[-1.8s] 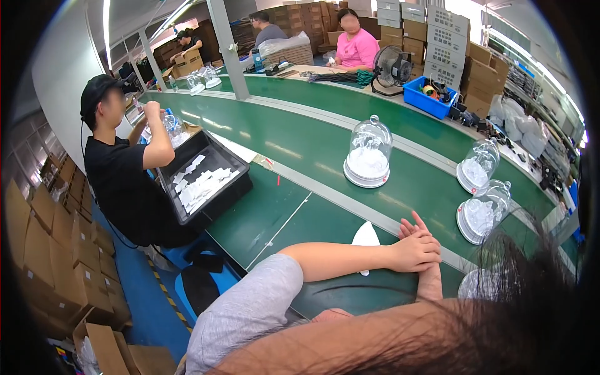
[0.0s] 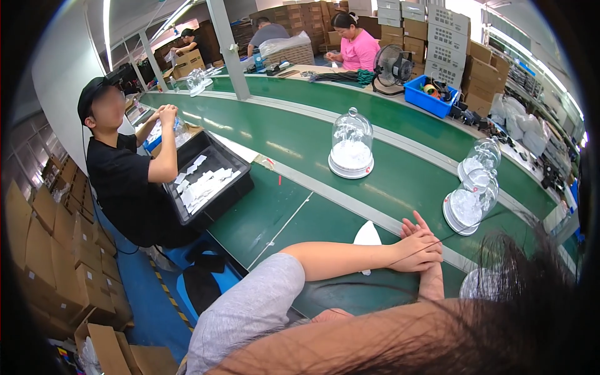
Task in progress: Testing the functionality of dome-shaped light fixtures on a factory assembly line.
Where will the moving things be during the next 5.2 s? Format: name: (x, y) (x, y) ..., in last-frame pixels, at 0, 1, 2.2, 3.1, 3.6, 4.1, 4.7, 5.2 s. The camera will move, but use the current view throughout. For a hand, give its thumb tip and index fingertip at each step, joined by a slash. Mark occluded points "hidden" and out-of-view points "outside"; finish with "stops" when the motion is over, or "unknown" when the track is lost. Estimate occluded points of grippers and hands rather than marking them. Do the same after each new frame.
clear dome light with white base: (351, 144) (351, 144) (351, 144) (321, 134) (354, 134) (438, 192) (354, 138) (352, 133)
clear dome light with white base: (470, 202) (470, 202) (451, 192) (426, 172) stops
left hand: (430, 266)/(439, 258) (457, 181)/(462, 155) (455, 163)/(455, 153) (318, 108)/(320, 103) (352, 105)/(344, 98) (393, 160)/(391, 141) (339, 110)/(328, 104) (393, 122)/(391, 111)

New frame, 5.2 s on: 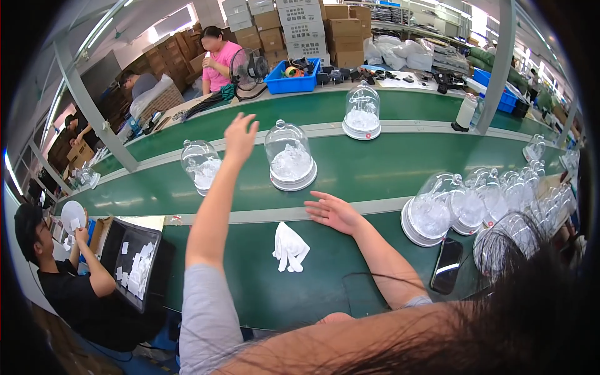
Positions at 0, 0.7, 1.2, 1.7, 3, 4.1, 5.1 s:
clear dome light with white base: (290, 157) (291, 158) (301, 173) (301, 188) (325, 189) (342, 168) (336, 171)
left hand: (256, 124)/(251, 115) (286, 119)/(269, 118) (275, 132)/(282, 129) (278, 138)/(294, 132) (301, 149)/(295, 133) (292, 174)/(295, 140) (301, 172)/(304, 142)
right hand: (322, 201)/(312, 193) (321, 199)/(312, 195) (328, 192)/(314, 190) (328, 189)/(307, 194) (330, 189)/(314, 189) (347, 179)/(329, 174) (343, 179)/(324, 174)

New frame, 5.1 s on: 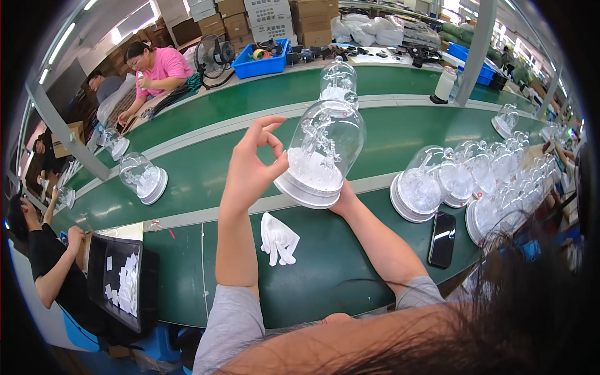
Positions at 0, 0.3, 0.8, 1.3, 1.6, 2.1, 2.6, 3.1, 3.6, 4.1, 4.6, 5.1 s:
clear dome light with white base: (321, 153) (321, 156) (321, 162) (322, 161) (321, 162) (333, 151) (334, 151) (337, 149) (340, 150) (342, 149) (338, 151) (332, 154)
clear dome light with green tag: hidden hidden (174, 260) (174, 260) (174, 260) (174, 260) (174, 249) (172, 258) (178, 258) (201, 264) stops
left hand: (284, 158)/(285, 123) (226, 131)/(212, 109) (327, 169)/(304, 108) (325, 156)/(310, 111) (307, 140)/(309, 114) (298, 212)/(299, 185) (214, 237)/(206, 230) (222, 244)/(217, 235) (155, 242)/(145, 237) (179, 252)/(182, 235) (160, 267)/(149, 238) (243, 287)/(196, 281)

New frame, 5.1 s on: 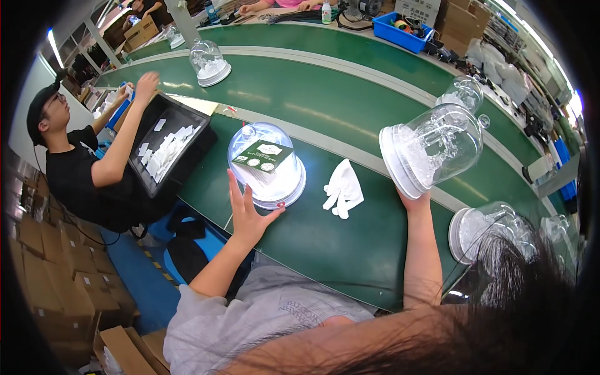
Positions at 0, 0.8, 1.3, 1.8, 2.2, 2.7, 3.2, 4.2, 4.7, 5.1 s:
clear dome light with white base: (431, 150) (427, 146) (416, 142) (376, 134) (371, 147) (368, 148) (412, 148) (392, 142) (377, 156) (374, 151)
left hand: (282, 211)/(247, 179) (215, 145)/(203, 117) (375, 177)/(364, 129) (358, 162)/(351, 131) (357, 166)/(353, 138) (352, 170)/(350, 138) (357, 167)/(359, 135) (343, 169)/(349, 148) (340, 171)/(348, 154) (339, 175)/(343, 158)
right hand: (424, 162)/(411, 147) (423, 159)/(409, 144) (421, 153)/(402, 141) (407, 157)/(388, 151) (408, 161)/(388, 151) (406, 162)/(389, 155) (426, 154)/(401, 139) (401, 156)/(379, 147) (407, 152)/(408, 137) (434, 165)/(457, 131)

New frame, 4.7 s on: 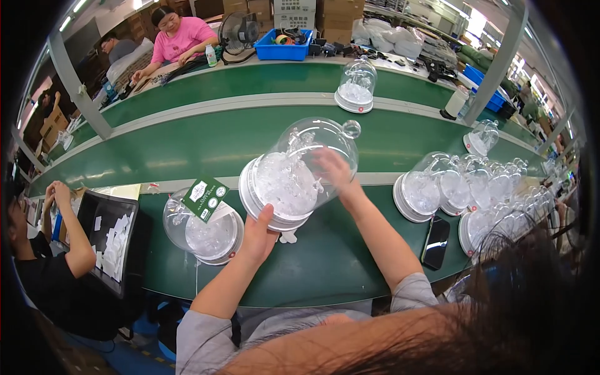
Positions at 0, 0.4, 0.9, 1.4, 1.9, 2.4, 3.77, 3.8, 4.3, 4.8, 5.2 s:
clear dome light with white base: (296, 174) (291, 173) (291, 173) (286, 173) (283, 176) (285, 177) (284, 176) stops
left hand: (269, 203)/(271, 185) (270, 207)/(268, 191) (282, 218)/(282, 199) (284, 220)/(284, 204) (292, 223)/(293, 211) (294, 222)/(293, 211) (284, 220)/(285, 205) (284, 221)/(286, 206) (283, 222)/(242, 199) (285, 222)/(238, 200) (288, 223)/(238, 200)
right hand: (323, 158)/(319, 144) (347, 160)/(358, 118) (321, 184)/(353, 123) (324, 185)/(347, 126) (306, 194)/(352, 121) (312, 175)/(348, 125) (326, 171)/(335, 133) (325, 172)/(335, 134) (336, 166)/(338, 134) (340, 163)/(341, 136) (340, 164)/(344, 131)

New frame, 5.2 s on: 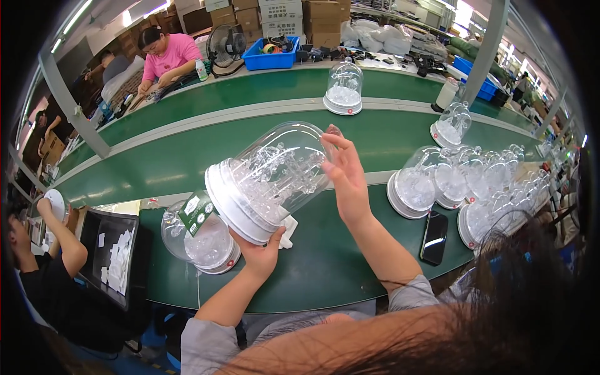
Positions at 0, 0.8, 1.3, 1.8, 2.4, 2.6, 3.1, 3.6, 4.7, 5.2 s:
clear dome light with white base: (268, 182) (270, 180) (271, 179) (274, 185) (287, 179) (284, 181) (276, 177) (295, 185) (325, 217) (443, 324)
left hand: (281, 229)/(230, 210) (278, 227)/(232, 206) (277, 225)/(236, 200) (285, 232)/(260, 207) (282, 214)/(277, 184) (281, 217)/(267, 184) (240, 196)/(241, 184) (247, 199)/(263, 195) (261, 216)/(282, 209) (318, 250)/(331, 247)
right hand: (323, 167)/(324, 135) (308, 190)/(318, 130) (315, 170)/(326, 130) (337, 150)/(331, 125) (325, 154)/(317, 151) (323, 155)/(318, 154) (328, 147)/(318, 127) (328, 153)/(326, 119) (366, 218)/(367, 177) (485, 314)/(481, 302)

